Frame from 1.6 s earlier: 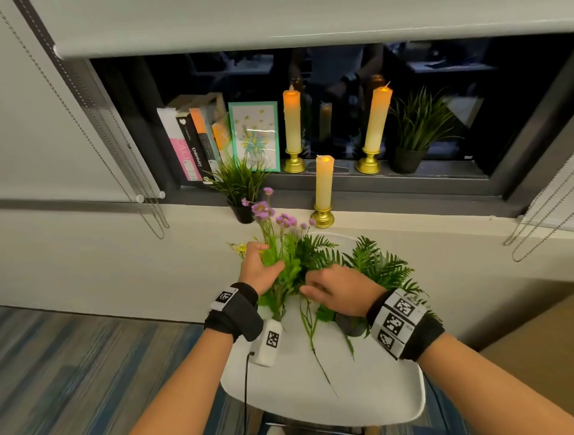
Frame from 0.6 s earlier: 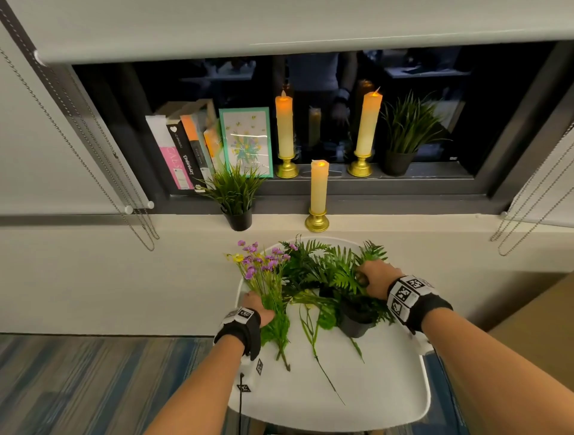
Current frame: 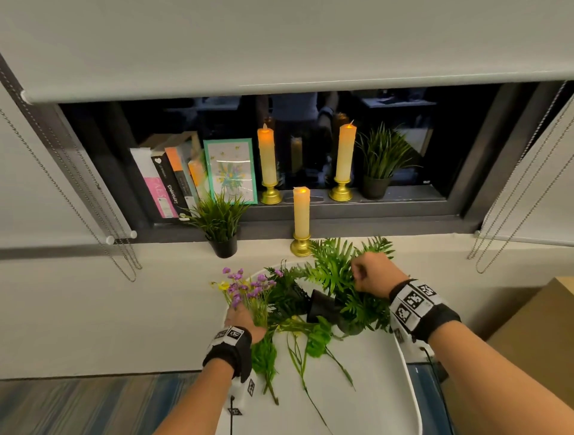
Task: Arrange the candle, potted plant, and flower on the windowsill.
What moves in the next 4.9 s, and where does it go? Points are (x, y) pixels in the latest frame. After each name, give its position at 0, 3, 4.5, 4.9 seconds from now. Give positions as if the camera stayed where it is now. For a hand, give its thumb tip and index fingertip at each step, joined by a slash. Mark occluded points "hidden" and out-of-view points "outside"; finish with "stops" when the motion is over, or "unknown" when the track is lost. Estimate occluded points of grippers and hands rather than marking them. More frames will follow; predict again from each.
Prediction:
broad fern in black pot: (350, 283) hidden (336, 157) (393, 160)
spiky grass plant in black pot: (380, 165) hidden (394, 176) (394, 176)

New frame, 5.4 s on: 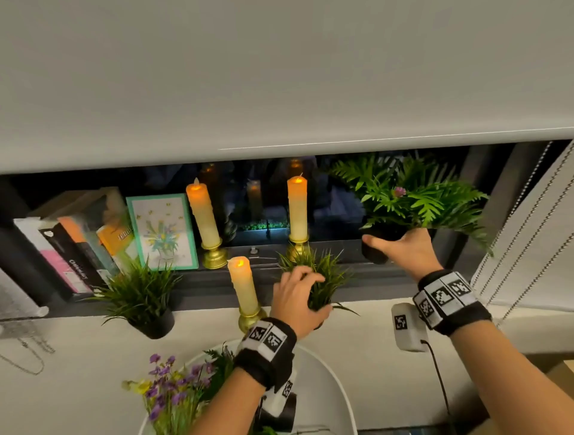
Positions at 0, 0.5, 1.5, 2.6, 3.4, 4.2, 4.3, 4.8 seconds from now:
broad fern in black pot: (402, 206) (374, 209) stops
smaller fern in black pot: (224, 377) (224, 377) (224, 377) (241, 386) (283, 396) (278, 393) (280, 384) (388, 302)
left hand: (332, 303)/(325, 277) (317, 299)/(317, 281) (258, 335)/(260, 321) (178, 419)/(179, 391) (196, 424)/(195, 402) (247, 414)/(252, 389) (253, 396)/(256, 394) (281, 352)/(287, 330)
right hand: (360, 238)/(377, 224) (344, 242)/(368, 232) (339, 279)/(338, 269) (253, 424)/(262, 391) (259, 430)/(288, 406) outside/(273, 397) (255, 431)/(273, 388) (345, 331)/(364, 322)

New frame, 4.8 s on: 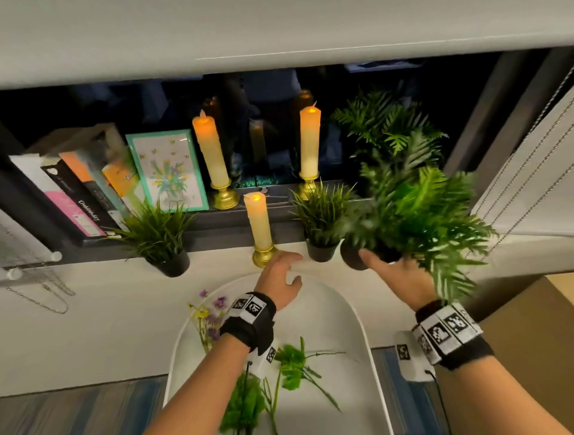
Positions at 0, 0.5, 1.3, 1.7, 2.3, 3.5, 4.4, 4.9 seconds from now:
smaller fern in black pot: (408, 220) (403, 212) (411, 212) (404, 213) (398, 212) stops
spiky grass plant in black pot: (322, 222) (322, 222) (312, 221) stops
bunch of purple flowers: (220, 336) (220, 336) (220, 336) (220, 336) (220, 336) (219, 372) (220, 345) (224, 337)
left hand: (298, 278)/(302, 260) (324, 257)/(308, 235) (319, 255)/(304, 251) (316, 257)/(305, 250) (276, 272)/(277, 265) (233, 364)/(216, 378) (239, 338)/(229, 337) (242, 335)/(246, 331)
right hand: (363, 251)/(378, 246) (370, 235)/(390, 231) (397, 232)/(401, 231) (392, 240)/(400, 233) (369, 265)/(400, 250) (257, 366)/(262, 361) (260, 342)/(269, 332) (268, 339)/(272, 326)

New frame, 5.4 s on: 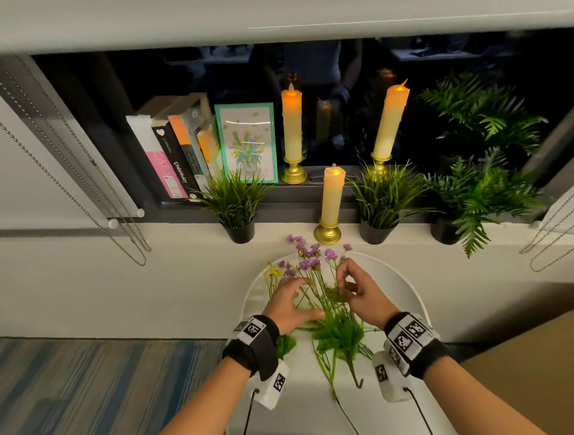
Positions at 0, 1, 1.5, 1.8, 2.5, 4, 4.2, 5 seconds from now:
bunch of purple flowers: (325, 296) (333, 236) (350, 188) (427, 142) (573, 130) (500, 166) (510, 168) (516, 176)
left hand: (324, 311)/(311, 283) (309, 256)/(296, 247) (346, 267)/(341, 253) (388, 229)/(390, 208) (484, 228)/(476, 204) (463, 222)/(466, 219) (463, 225)/(464, 220) (480, 224)/(472, 207)
right hand: (348, 294)/(340, 283) (333, 267)/(332, 253) (337, 230)/(334, 212) (390, 218)/(416, 168) (517, 166)/(524, 157) (484, 185)/(483, 188) (486, 186)/(486, 192) (489, 198)/(495, 187)

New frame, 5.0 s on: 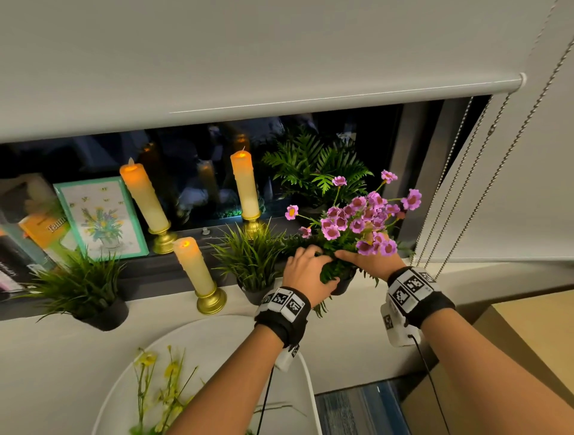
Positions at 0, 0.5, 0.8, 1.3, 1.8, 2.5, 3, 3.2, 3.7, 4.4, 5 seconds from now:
bunch of yellow flowers: (148, 390) (148, 390) (148, 390) (148, 390) (146, 414) (155, 398) (121, 367) (126, 352) (135, 321) (215, 215) (217, 211)
left hand: (337, 277)/(332, 259) (337, 278)/(326, 255) (327, 279)/(322, 258) (254, 309)/(260, 307) outside/(152, 428) (140, 434)/(146, 414) (127, 398)/(126, 384) (126, 386)/(125, 387) (148, 345)/(155, 341) (213, 285)/(214, 285) (246, 286)/(247, 258)
right hand: (337, 251)/(345, 238) (351, 255)/(359, 241) (345, 263)/(358, 271) (295, 307)/(308, 311) (241, 410)/(243, 401) (244, 352)/(229, 358) (242, 387)/(239, 395) (235, 383)/(235, 374) (130, 348)/(140, 331) (196, 269)/(199, 261) (242, 223)/(237, 219)

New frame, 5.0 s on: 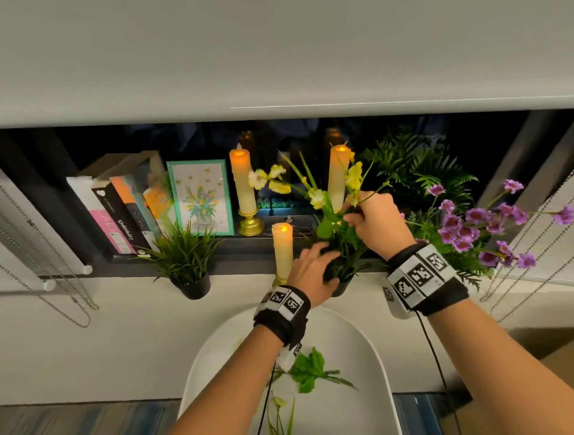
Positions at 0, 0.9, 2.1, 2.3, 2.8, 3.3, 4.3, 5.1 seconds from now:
bunch of yellow flowers: (325, 202) (321, 211) (320, 236) (322, 243) (332, 262) (324, 261) stops
yellow flower sprig with broad leaves: (305, 369) (305, 369) (305, 369) (305, 369) (305, 369) (305, 369) (292, 375) (284, 335)
left hand: (336, 277)/(337, 250) (333, 287)/(337, 263) (332, 288)/(331, 261) (332, 289)/(332, 261) (320, 283)/(322, 272) (304, 292)/(308, 271) (235, 390)/(244, 389) (222, 373)/(222, 376)
right hand: (347, 216)/(343, 211) (343, 230)/(339, 225) (349, 246)/(332, 244) (349, 246)/(336, 243) (349, 260)/(349, 250) (357, 273)/(356, 267) (332, 390)/(323, 383) (326, 380)/(311, 379)

